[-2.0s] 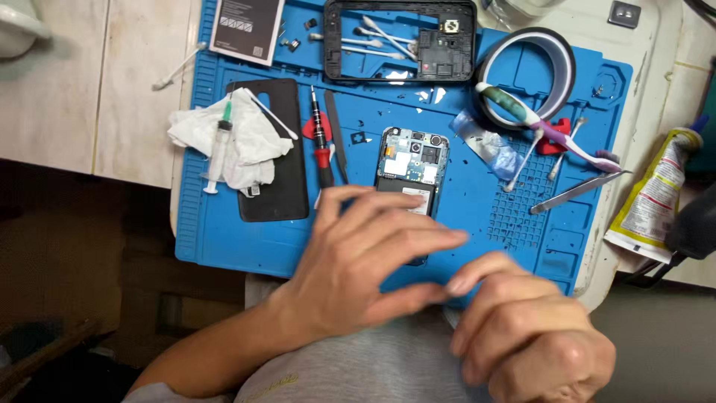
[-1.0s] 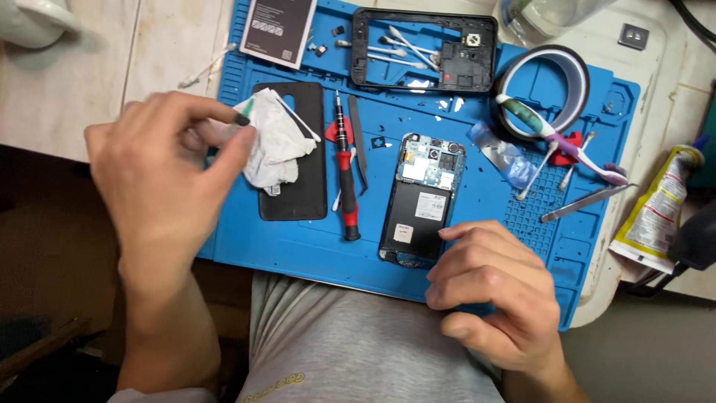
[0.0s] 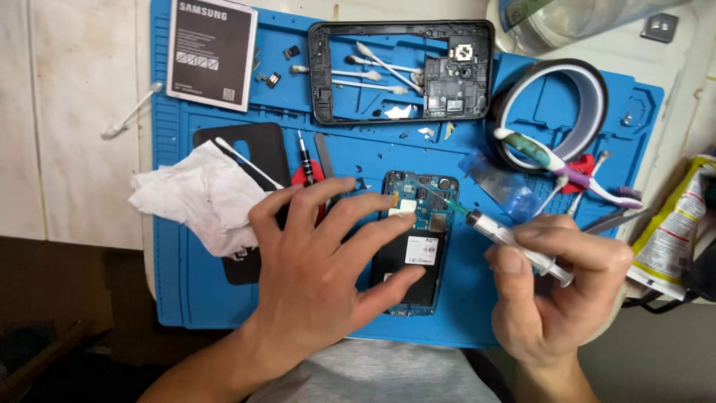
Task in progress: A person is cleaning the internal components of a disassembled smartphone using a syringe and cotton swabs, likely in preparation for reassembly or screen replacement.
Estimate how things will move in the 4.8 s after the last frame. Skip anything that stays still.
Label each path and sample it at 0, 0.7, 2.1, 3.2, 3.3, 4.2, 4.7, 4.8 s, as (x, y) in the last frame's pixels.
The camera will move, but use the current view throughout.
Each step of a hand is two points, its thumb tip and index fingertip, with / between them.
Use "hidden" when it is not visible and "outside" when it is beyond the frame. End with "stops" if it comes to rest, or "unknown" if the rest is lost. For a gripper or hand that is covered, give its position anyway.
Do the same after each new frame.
syringe with green needle: (510, 242) (497, 219) (497, 220) (486, 236) (485, 237) (513, 222) (501, 238) (475, 246)
left hand: (423, 260)/(408, 219) (415, 257)/(404, 220) (414, 255)/(404, 220) (415, 259)/(404, 220) (414, 257)/(404, 220) (415, 254)/(404, 221) (207, 215)/(211, 236) (251, 198)/(234, 178)
right hand: (510, 252)/(538, 243) (511, 237)/(529, 224) (507, 232)/(524, 222) (484, 253)/(503, 245) (486, 254)/(511, 245) (505, 264)/(536, 241) (490, 276)/(503, 265) (473, 279)/(487, 269)

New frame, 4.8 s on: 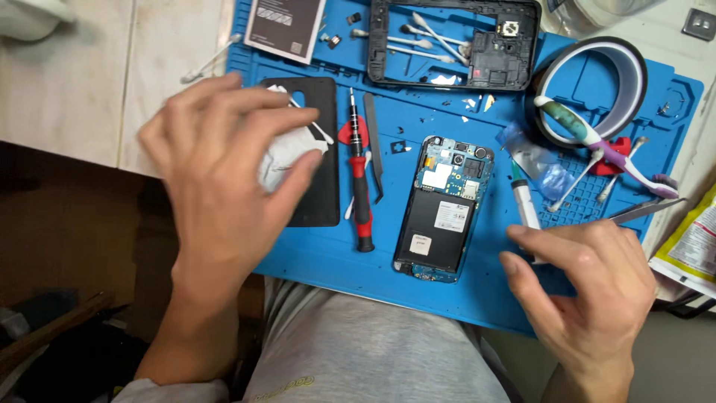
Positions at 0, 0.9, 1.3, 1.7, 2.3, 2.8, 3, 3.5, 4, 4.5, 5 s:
white cotton swab: (351, 201) (351, 201) (351, 201) (351, 201) (353, 191) (363, 191) (356, 197) (426, 280) (457, 280) (458, 306) (448, 316)
red and black screwdriver: (358, 174) (358, 174) (358, 174) (358, 174) (358, 174) (358, 174) (364, 162) (401, 169) stops
crumpled white tissue: (285, 151) (262, 126) (254, 137) (257, 135) (270, 154) stops
left hand: (312, 140)/(303, 117) (330, 190)/(325, 207) (346, 192)/(325, 194) (333, 193)/(316, 198) (354, 214)/(330, 197) (325, 182)/(320, 207) (319, 189)/(316, 211) (375, 278)/(375, 286) (415, 272)/(428, 269) (438, 305)/(427, 303) (455, 316)/(430, 307)
right hand: (508, 247)/(523, 237) (484, 255)/(492, 238) (484, 264)/(493, 246) (487, 267)/(492, 248) (482, 269)/(486, 249) (485, 271)/(489, 253) (481, 271)/(486, 252) (456, 303)/(472, 250) (477, 277)/(479, 264) (498, 301)/(468, 280) (462, 340)/(484, 319)

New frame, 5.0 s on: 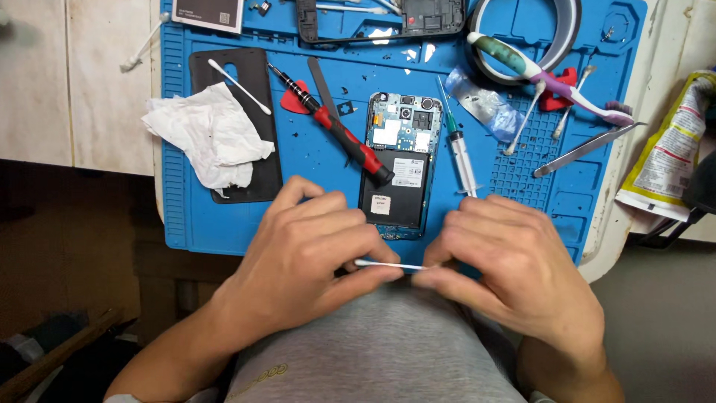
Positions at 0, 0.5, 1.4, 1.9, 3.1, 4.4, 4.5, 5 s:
white cotton swab: (396, 265) (464, 219) (481, 217) (481, 213) (503, 220) (438, 238) (437, 230) (417, 175)
red and black screwdriver: (335, 127) (335, 127) (335, 127) (335, 127) (331, 131) (274, 87) stops
left hand: (404, 265)/(382, 261) (400, 256)/(389, 204) (394, 258)/(369, 213) (403, 267)/(395, 199) (320, 155)/(375, 143) (424, 234)/(414, 235) (430, 221)/(413, 228) (397, 181)/(392, 164)
right hand: (414, 288)/(440, 267) (485, 227)/(511, 235) (506, 216)/(523, 219) (496, 213)/(515, 216) (512, 208)/(547, 196) (430, 250)/(434, 237) (423, 245)/(426, 231) (410, 197)/(422, 190)

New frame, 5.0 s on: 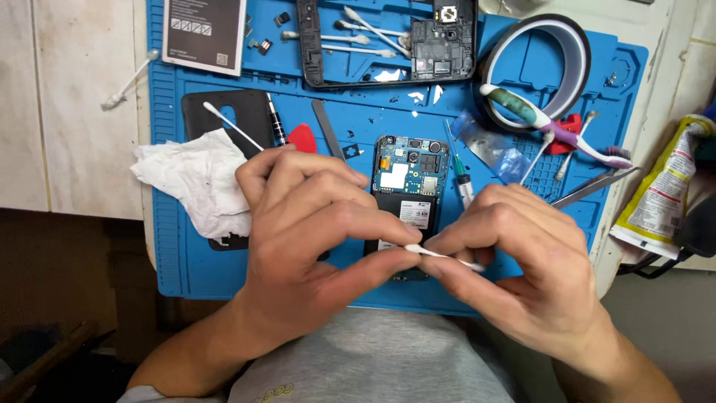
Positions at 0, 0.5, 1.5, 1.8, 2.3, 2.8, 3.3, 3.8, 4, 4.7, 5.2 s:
white cotton swab: (445, 259) (454, 237) (411, 137) (406, 134) (410, 137) (407, 135) (406, 134) (404, 134) (406, 137) (407, 138) (410, 130)
left hand: (419, 256)/(411, 233) (405, 228)/(399, 227) (393, 216)/(372, 183) (391, 213)/(370, 183) (380, 218)/(375, 179) (380, 222)/(386, 181) (388, 221)/(385, 180) (386, 217)/(384, 181) (385, 219)/(383, 183) stops
right hand: (427, 260)/(438, 251) (449, 234)/(463, 221) (386, 129)/(412, 130) (382, 123)/(409, 125) (384, 135)/(404, 130) (378, 127)/(405, 131) (380, 123)/(406, 129) (379, 128)/(405, 131) (383, 128)/(414, 134) (388, 136)/(410, 138) (391, 136)/(409, 137)

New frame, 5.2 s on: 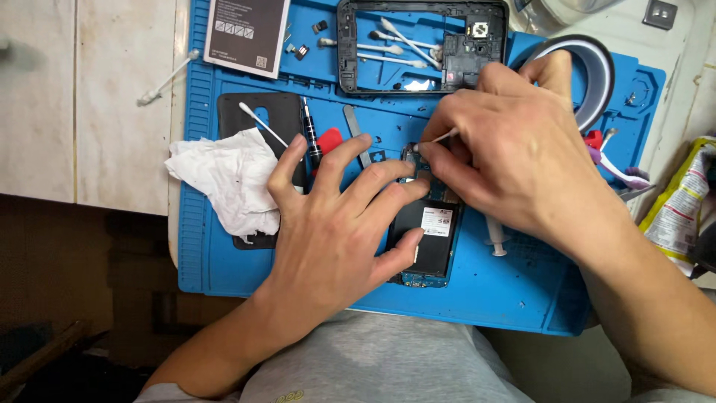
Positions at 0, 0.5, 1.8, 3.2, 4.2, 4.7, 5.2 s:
white cotton swab: (443, 137) (593, 213) (520, 282) (438, 150) (418, 145) stops
left hand: (416, 225)/(417, 192) (420, 225)/(421, 193) (488, 298)/(482, 278) (435, 228)/(411, 229) (423, 213)/(402, 227) stops
right hand: (425, 141)/(442, 144) (536, 204)/(538, 194) (516, 294)/(491, 286) (448, 148)/(459, 147) (433, 119)/(461, 147) (444, 124)/(447, 142) (446, 121)/(442, 136)

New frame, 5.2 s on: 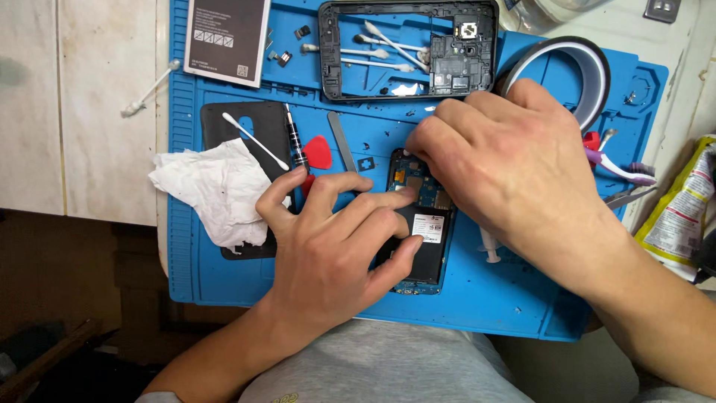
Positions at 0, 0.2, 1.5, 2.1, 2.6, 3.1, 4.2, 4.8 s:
white cotton swab: (407, 152) (407, 152) (407, 152) (406, 151) (408, 154) (584, 216) (513, 249) (437, 299)
left hand: (413, 223)/(392, 240) (411, 222)/(391, 240) (410, 220)/(391, 240) (411, 220)/(392, 240) (410, 221)/(389, 241) (417, 222)/(398, 242) (435, 232)/(417, 239) (429, 221)/(408, 143)
right hand: (437, 129)/(434, 145) (435, 128)/(439, 145) (408, 133)/(438, 143) (419, 128)/(443, 150) (415, 131)/(447, 150) (566, 224)/(577, 201) (506, 249)/(488, 243) (442, 299)/(443, 286)

